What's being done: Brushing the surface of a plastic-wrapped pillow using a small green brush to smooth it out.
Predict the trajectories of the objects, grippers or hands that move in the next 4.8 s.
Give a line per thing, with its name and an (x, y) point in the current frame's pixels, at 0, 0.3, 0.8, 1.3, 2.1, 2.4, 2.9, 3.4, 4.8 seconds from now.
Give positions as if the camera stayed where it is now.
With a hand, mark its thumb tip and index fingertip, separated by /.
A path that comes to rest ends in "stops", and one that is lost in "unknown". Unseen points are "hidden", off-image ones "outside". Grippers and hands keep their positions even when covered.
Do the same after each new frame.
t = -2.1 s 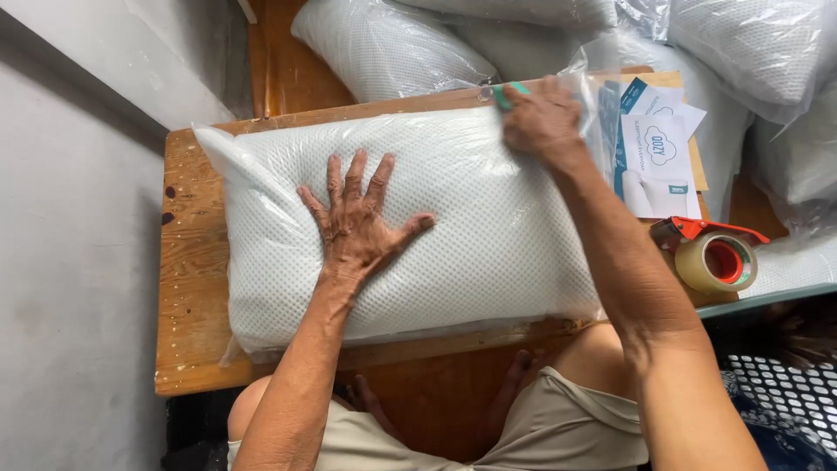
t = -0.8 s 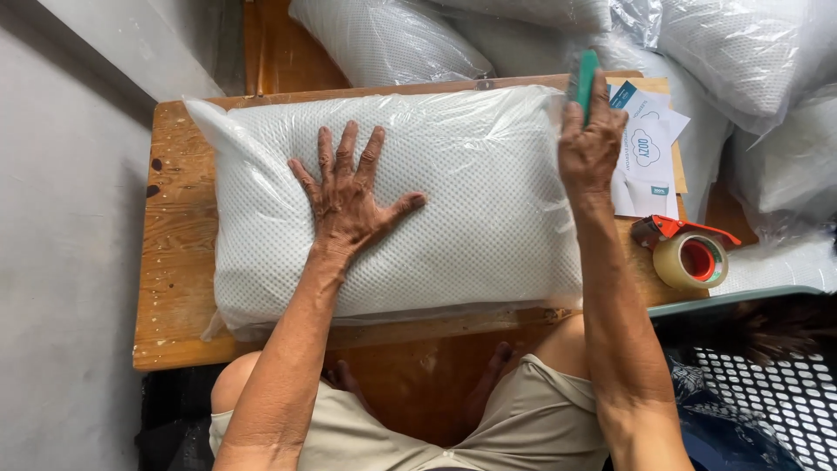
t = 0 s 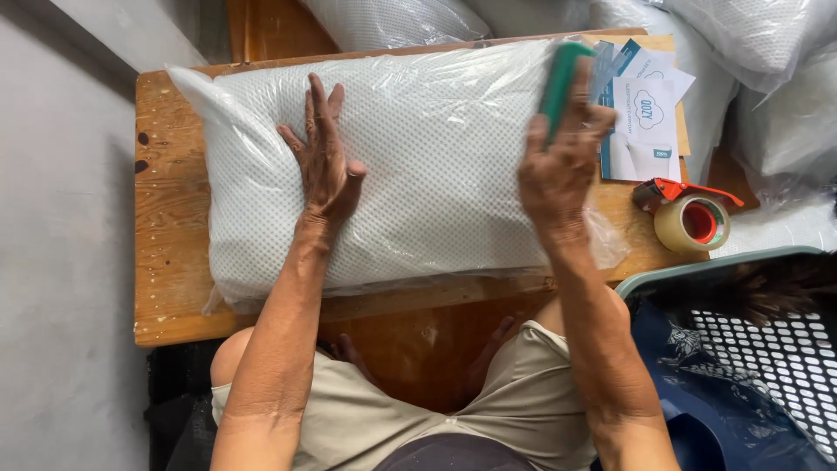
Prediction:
small green brush: (562, 89) (409, 166) (572, 147) (576, 191) (578, 214) (480, 210) (635, 214) (418, 235) (365, 287)
left hand: (356, 173)/(311, 84) (358, 163)/(329, 88) (399, 151)/(357, 91) (397, 140)/(359, 91) (398, 135)/(361, 93) (395, 133)/(361, 94) (396, 134)/(362, 98) (395, 140)/(361, 102) unknown
right hand: (547, 111)/(588, 64) (418, 191)/(399, 153) (555, 170)/(600, 135) (577, 206)/(589, 178) (576, 226)/(575, 195) (469, 233)/(515, 198) (618, 231)/(655, 220) (422, 262)/(443, 229) (398, 292)/(397, 274)

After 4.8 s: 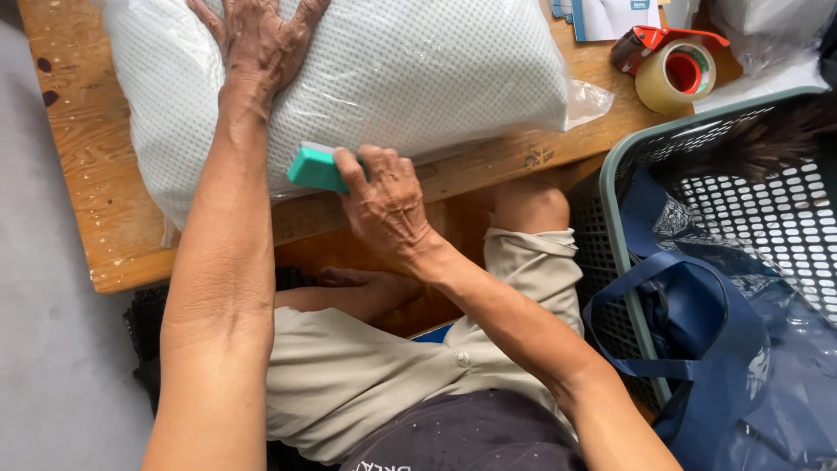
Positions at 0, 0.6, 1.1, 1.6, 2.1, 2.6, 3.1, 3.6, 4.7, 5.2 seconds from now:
small green brush: (322, 170) (586, 22) (549, 41) outside outside outside outside outside outside (595, 60)
plastic-wrapped white pillow: hidden (329, 51) (331, 46) (334, 40) (313, 37) (327, 30) (336, 43) (334, 34) (330, 26) (335, 25)
right hand: (361, 176)/(353, 147) (558, 57)/(624, 6) (545, 56)/(557, 10) (571, 17)/outside outside outside outside outside (566, 20)/outside (569, 97)/(597, 37)

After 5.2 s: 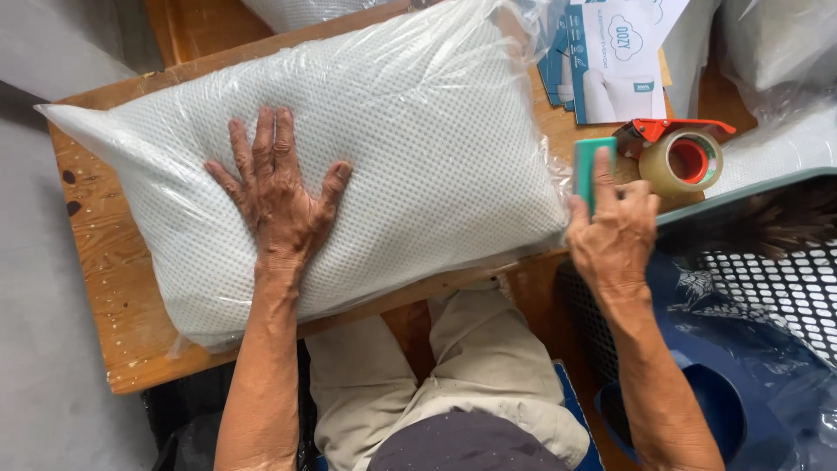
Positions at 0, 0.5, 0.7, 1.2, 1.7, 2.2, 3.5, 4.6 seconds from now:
small green brush: (595, 173) (600, 198) (465, 197) (279, 108) (305, 38) (27, 124) (150, 116) (402, 180)
plastic-wrapped white pillow: (333, 167) (332, 176) (326, 180) (315, 173) (340, 174) (336, 179) (336, 184) (328, 176)
left hand: (347, 170)/(285, 115) (337, 170)/(272, 112) (329, 199)/(248, 118) (291, 130)/(259, 68) (308, 46)/(282, 19) (57, 144)/(39, 133) (192, 146)/(115, 115) (403, 200)/(387, 163)
right hand: (571, 203)/(596, 154) (578, 226)/(624, 177) (474, 223)/(502, 165) (381, 90)/(375, 36) (370, 111)/(373, 69) (365, 115)/(373, 73) (404, 101)/(396, 65) (418, 104)/(409, 71)

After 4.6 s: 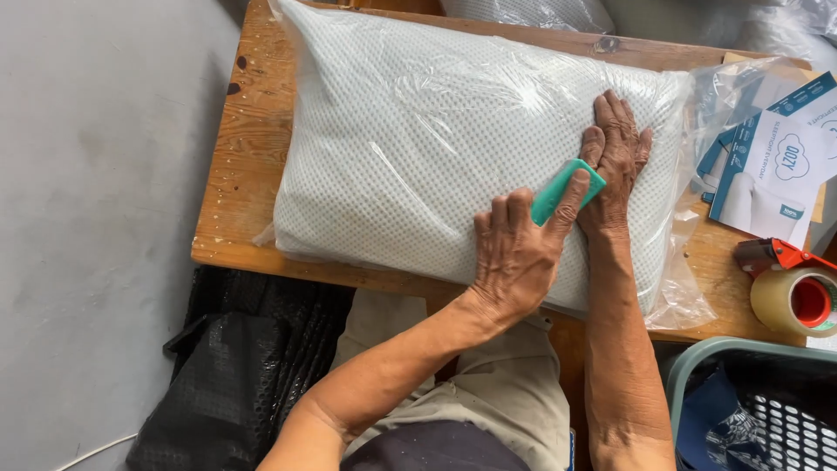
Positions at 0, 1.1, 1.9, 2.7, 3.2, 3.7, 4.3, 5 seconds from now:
small green brush: (564, 194) (423, 189) (542, 268) (549, 316) (262, 219) (284, 180) (290, 119) (309, 65)
left hand: (545, 212)/(569, 172) (441, 211)/(413, 180) (511, 275)/(545, 262) (531, 316)/(519, 295) (271, 229)/(242, 214) (281, 184)/(279, 157) (285, 111)/(298, 113) (315, 74)/(317, 85)

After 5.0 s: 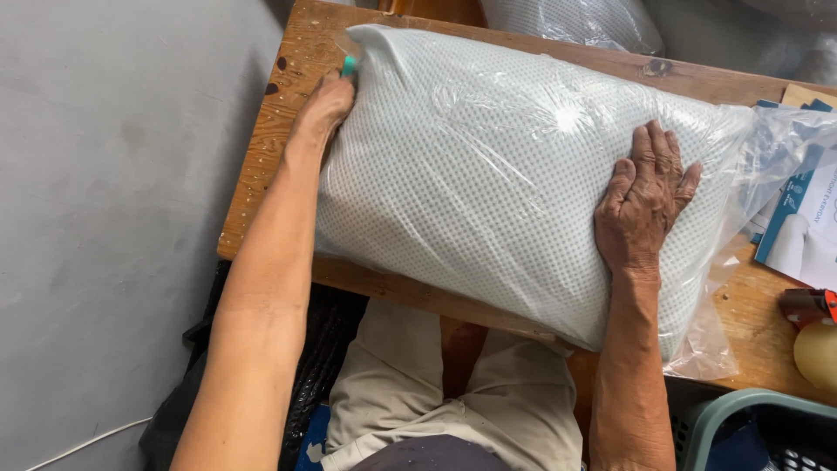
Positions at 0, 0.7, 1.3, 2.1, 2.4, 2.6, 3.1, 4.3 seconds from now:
small green brush: (348, 69) (345, 73) (342, 76) (385, 372) (444, 294) (486, 257) (758, 157) outside
plastic-wrapped white pillow: (526, 188) (519, 188) (518, 198) (515, 197) (524, 213) (524, 213) (518, 191) (546, 188)
left hand: (353, 79)/(354, 90) (608, 60)/(610, 70) (338, 77)/(340, 59) (373, 382)/(383, 341) (443, 320)/(429, 278) (477, 262)/(460, 207) (387, 114)/(345, 77) (340, 158)/(282, 104)
right hand: (627, 163)/(640, 127) (629, 169)/(643, 134) (626, 170)/(641, 134) (633, 180)/(656, 142) (464, 361)/(481, 262) (482, 290)/(473, 239) (748, 163)/(781, 159) outside

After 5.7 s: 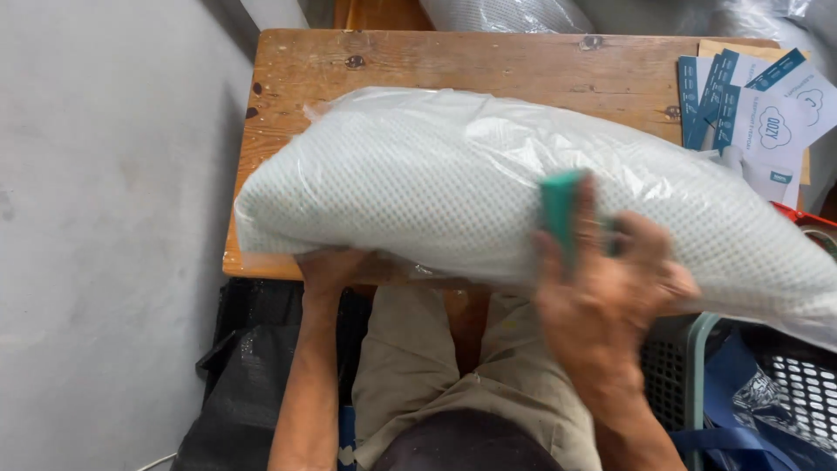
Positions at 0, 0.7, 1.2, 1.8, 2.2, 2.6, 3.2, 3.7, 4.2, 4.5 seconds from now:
small green brush: (565, 217) (642, 254) (642, 224) (679, 161) (674, 174) (714, 119) (594, 80) (668, 118) (460, 67) (655, 73)
plastic-wrapped white pillow: (504, 196) (497, 192) (507, 198) (511, 204) (515, 197) (516, 164) (500, 175) (488, 174) (506, 173) (501, 173)
left hand: (308, 195)/(270, 166) (230, 287)/(197, 246) (522, 262)/(484, 182) (525, 266)/(484, 187) (519, 336)/(513, 234) (510, 278)/(487, 163) (515, 217)/(443, 114) (526, 221)/(448, 117) stops
right hand: (540, 228)/(592, 178) (623, 257)/(676, 230) (624, 223)/(691, 183) (667, 164)/(703, 129) (678, 173)/(683, 162) (711, 121)/(744, 102) (575, 83)/(590, 46) (668, 118)/(672, 126) (448, 76)/(449, 59) (645, 75)/(653, 50)

